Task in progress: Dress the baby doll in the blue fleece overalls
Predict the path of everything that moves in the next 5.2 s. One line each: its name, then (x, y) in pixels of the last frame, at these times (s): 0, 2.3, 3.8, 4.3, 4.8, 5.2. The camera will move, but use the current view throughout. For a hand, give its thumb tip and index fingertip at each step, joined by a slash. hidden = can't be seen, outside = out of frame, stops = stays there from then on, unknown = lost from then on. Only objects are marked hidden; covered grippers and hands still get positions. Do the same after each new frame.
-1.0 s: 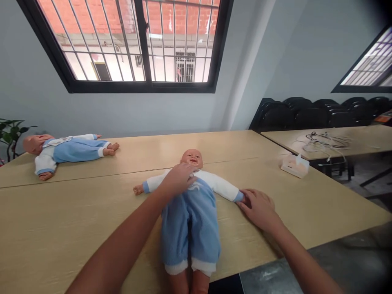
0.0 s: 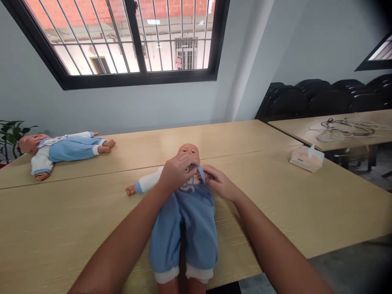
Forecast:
baby doll in blue overalls: (186, 206) (184, 206) (189, 211) (189, 205) (190, 200) (190, 195)
left hand: (195, 167)/(197, 168) (182, 162)/(174, 156) (227, 211)/(222, 203) (237, 292)/(226, 268) (227, 241)/(213, 237) (207, 236)/(206, 235)
right hand: (200, 180)/(192, 172) (210, 173)/(204, 177) (216, 215)/(217, 211) unknown

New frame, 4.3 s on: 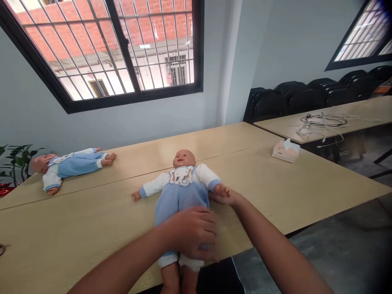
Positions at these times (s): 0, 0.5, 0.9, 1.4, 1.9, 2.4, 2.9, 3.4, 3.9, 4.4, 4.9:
baby doll in blue overalls: (183, 198) (182, 194) (183, 190) (181, 189) (179, 192) (176, 193) (177, 192) (176, 192) stops
left hand: (219, 256)/(212, 241) (214, 223)/(204, 222) (195, 218)/(196, 218) (204, 259)/(209, 248) (201, 256)/(200, 250) (175, 263)/(168, 253) (178, 263)/(178, 256) (177, 262)/(175, 260) (161, 259)/(162, 242) (156, 256)/(157, 241) (156, 256)/(156, 242)

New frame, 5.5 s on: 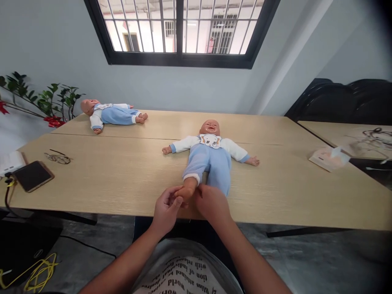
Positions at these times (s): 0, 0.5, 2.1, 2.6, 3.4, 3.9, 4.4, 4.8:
left hand: (182, 195)/(182, 188) (185, 207)/(190, 198) (170, 146)/(170, 144) (172, 146)/(174, 145) (190, 156)/(191, 155) (196, 160)/(200, 146) (197, 157)/(202, 144) (198, 146)/(201, 140)
right hand: (196, 189)/(196, 196) (227, 155)/(236, 144) (239, 157)/(238, 151) (239, 155)/(241, 151) (226, 158)/(226, 160) (231, 143)/(231, 137) (223, 148)/(228, 140) (223, 146)/(221, 142)

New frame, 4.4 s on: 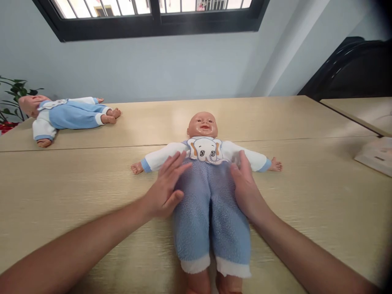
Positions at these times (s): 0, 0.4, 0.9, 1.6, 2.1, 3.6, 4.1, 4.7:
left hand: (185, 193)/(192, 161) (186, 166)/(192, 149) (168, 164)/(180, 153) (186, 168)/(190, 145) (167, 159)/(165, 144) (191, 182)/(197, 154) (180, 171)/(188, 159) (176, 153)/(178, 151)
right hand: (231, 163)/(237, 144) (229, 159)/(224, 147) (231, 163)/(228, 154) (227, 162)/(223, 143) (249, 156)/(249, 160) (226, 168)/(220, 147) (227, 171)/(220, 152) (237, 156)/(231, 150)

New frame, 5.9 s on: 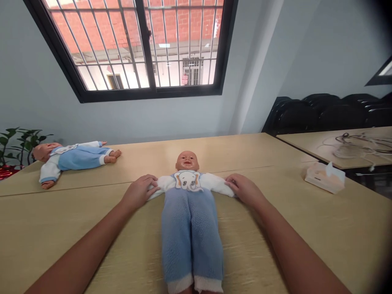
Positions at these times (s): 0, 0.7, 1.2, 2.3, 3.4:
baby doll in blue overalls: (189, 209) (203, 194) (229, 159) (260, 143) (260, 143)
left hand: (158, 186)/(156, 186) (194, 179)/(198, 171) (179, 150)/(189, 154) (168, 158)/(170, 157) (119, 161)/(119, 163)
right hand: (226, 181)/(226, 184) (205, 228)/(193, 202) (219, 164)/(219, 155) (229, 156)/(226, 155) (226, 167)/(224, 170)

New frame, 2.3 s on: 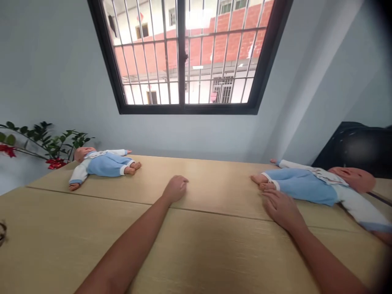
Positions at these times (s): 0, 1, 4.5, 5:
baby doll in blue overalls: (104, 164) (104, 164) (168, 218) (174, 216)
left hand: (186, 184)/(189, 182) (136, 176)/(137, 177) unknown
right hand: (267, 198)/(262, 194) (264, 216)/(259, 219) (199, 233)/(207, 243) unknown

